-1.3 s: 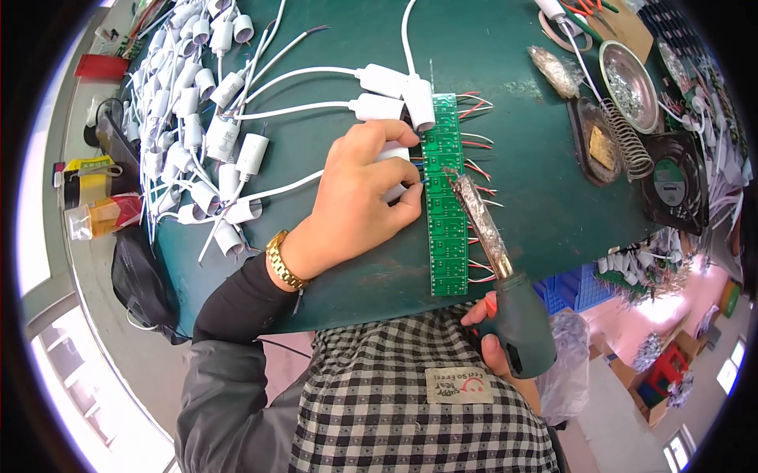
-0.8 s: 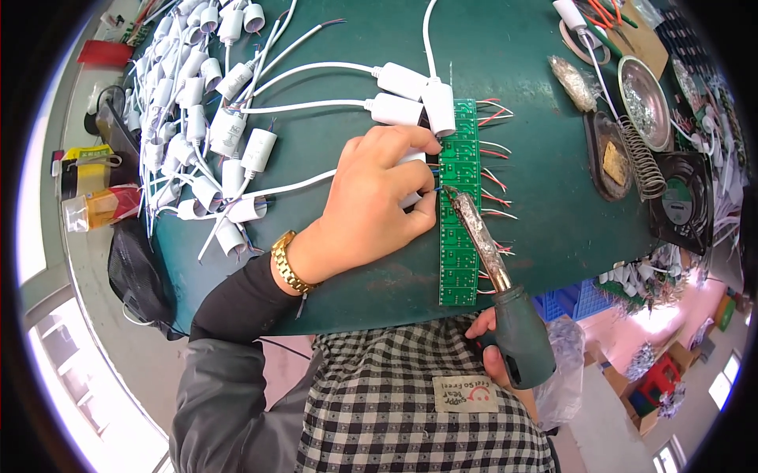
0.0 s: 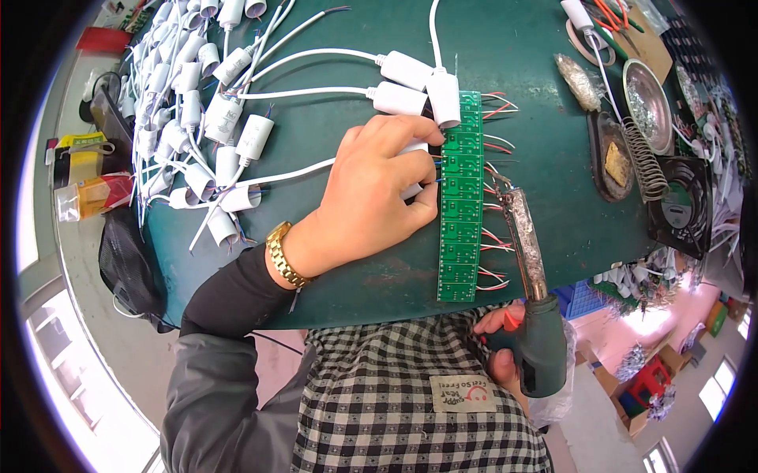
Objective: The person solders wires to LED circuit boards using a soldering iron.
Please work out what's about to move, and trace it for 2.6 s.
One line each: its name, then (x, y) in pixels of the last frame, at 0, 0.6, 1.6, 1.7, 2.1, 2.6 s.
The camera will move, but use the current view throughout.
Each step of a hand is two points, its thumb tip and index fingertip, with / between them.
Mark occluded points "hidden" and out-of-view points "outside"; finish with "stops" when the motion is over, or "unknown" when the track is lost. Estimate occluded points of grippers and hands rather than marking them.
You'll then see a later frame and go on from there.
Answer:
white lamp socket with cable: (410, 190) (408, 192) (399, 191) (397, 191) (395, 184) (389, 189)
white lamp socket with cable: (407, 153) (407, 153) (401, 149) (396, 149) (399, 151) (391, 142)
left hand: (419, 188)/(419, 184) (414, 191)/(420, 183) (406, 203)/(432, 192) (399, 199)/(425, 190) (408, 203)/(420, 195) (398, 187)/(404, 178)

